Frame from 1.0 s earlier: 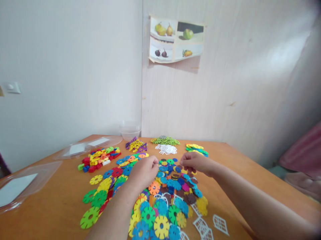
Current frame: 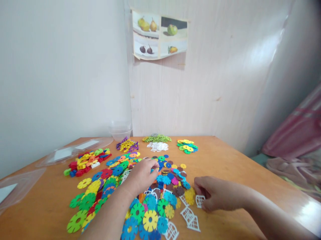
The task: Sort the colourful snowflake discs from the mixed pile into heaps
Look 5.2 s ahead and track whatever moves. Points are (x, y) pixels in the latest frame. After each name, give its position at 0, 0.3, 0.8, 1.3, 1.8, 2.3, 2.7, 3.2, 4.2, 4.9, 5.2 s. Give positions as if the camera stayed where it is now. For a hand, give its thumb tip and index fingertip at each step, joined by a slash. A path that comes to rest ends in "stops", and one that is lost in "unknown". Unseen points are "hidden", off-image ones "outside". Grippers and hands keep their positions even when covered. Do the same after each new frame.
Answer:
white plastic fence piece: (200, 201) (192, 184) (167, 153) hidden hidden hidden hidden hidden hidden hidden hidden
small blue block: hidden hidden hidden (146, 158) (134, 150) (103, 148) (68, 163) (84, 161) hidden hidden hidden
left hand: (156, 170)/(159, 172) (159, 183)/(162, 181) (156, 185)/(159, 189) (146, 157)/(147, 157) (138, 152)/(137, 149) (107, 149)/(105, 146) (72, 165)/(70, 162) (85, 163)/(83, 161) (90, 150)/(88, 146) (143, 142)/(143, 142) (150, 150)/(150, 151)
right hand: (208, 207)/(204, 198) (194, 182)/(194, 180) (170, 154)/(170, 151) (161, 146)/(163, 143) (186, 161)/(185, 161) (186, 160)/(185, 159) (185, 161)/(184, 159) (185, 161)/(184, 159) (185, 161)/(183, 160) (185, 165)/(184, 167) (187, 178)/(182, 174)

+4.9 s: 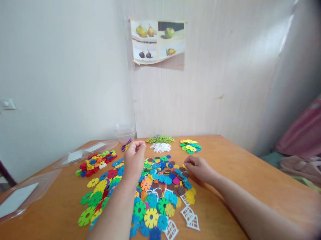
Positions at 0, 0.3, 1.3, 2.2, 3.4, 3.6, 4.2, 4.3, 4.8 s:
brown snowflake disc: hidden (185, 173) (210, 175) hidden (213, 184) stops
light blue snowflake disc: hidden hidden (186, 185) (187, 185) (207, 181) (210, 181) stops
brown snowflake disc: hidden hidden hidden hidden (190, 183) (190, 183) (187, 184) (187, 183) (206, 176)
left hand: (144, 144)/(144, 143) (151, 152)/(152, 152) (156, 154)/(155, 155) (160, 157)/(159, 159) (176, 174)/(178, 176) (175, 175)/(178, 176) (177, 179)/(180, 178) (178, 180)/(181, 179) (177, 185)/(181, 186)
right hand: (187, 166)/(186, 167) (189, 178)/(184, 174) (210, 175)/(214, 174) (191, 186)/(192, 180) (207, 179)/(208, 179) (209, 179)/(210, 178) (189, 186)/(192, 181) (189, 185)/(191, 180) (206, 175)/(205, 174)

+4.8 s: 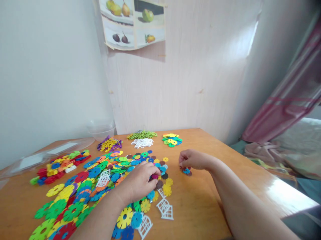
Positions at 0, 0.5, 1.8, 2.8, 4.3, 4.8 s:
right hand: (183, 167)/(182, 166) (180, 169)/(179, 168) (187, 170)/(186, 170) (165, 182)/(163, 180) (154, 167)/(154, 169) (155, 167)/(156, 170)

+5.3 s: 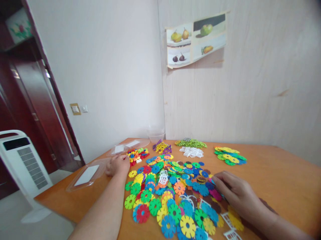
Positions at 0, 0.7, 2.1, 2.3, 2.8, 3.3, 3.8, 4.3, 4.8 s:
blue snowflake disc: hidden hidden hidden (210, 179) (252, 193) hidden hidden hidden hidden
yellow snowflake disc: hidden hidden hidden hidden (232, 207) (232, 207) (230, 206) (254, 196) (252, 203)
left hand: (128, 157)/(127, 156) (144, 145)/(144, 145) (201, 174)/(204, 175) (210, 178)/(210, 170) (198, 167)/(197, 166) (201, 172)/(202, 173) (209, 182)/(212, 186) (227, 212)/(230, 209) (225, 220)/(233, 213)
right hand: (214, 181)/(214, 185) (217, 175)/(216, 181) (215, 178)/(212, 177) (213, 182)/(210, 184) (253, 190)/(257, 194) (247, 208)/(244, 200) (235, 213)/(241, 211) (255, 196)/(259, 200) (251, 200)/(244, 195)

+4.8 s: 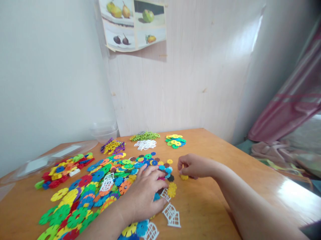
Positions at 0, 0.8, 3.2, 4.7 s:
left hand: (164, 202)/(171, 192) (164, 201)/(163, 192) (151, 179)/(152, 176) (156, 170)/(154, 180)
right hand: (184, 175)/(181, 173) (174, 196)/(171, 189) unknown

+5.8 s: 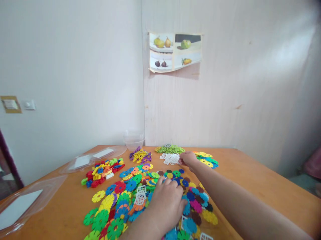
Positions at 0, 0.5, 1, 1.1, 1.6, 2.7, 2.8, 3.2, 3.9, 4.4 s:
white plastic fence piece: (207, 237) (207, 237) outside outside (197, 203) (174, 160) hidden hidden hidden hidden
left hand: (189, 202)/(182, 200) (188, 201)/(181, 200) (188, 202)/(184, 197) (187, 202)/(184, 198) (194, 191)/(189, 204) (188, 194)/(184, 200) (187, 193)/(183, 199) (185, 192)/(182, 199) (187, 199)/(188, 202) (188, 199)/(190, 203)
right hand: (178, 157)/(180, 157) (179, 160)/(181, 160) outside/(213, 233) outside/(214, 236) (195, 201)/(200, 203) (172, 156)/(173, 154) unknown

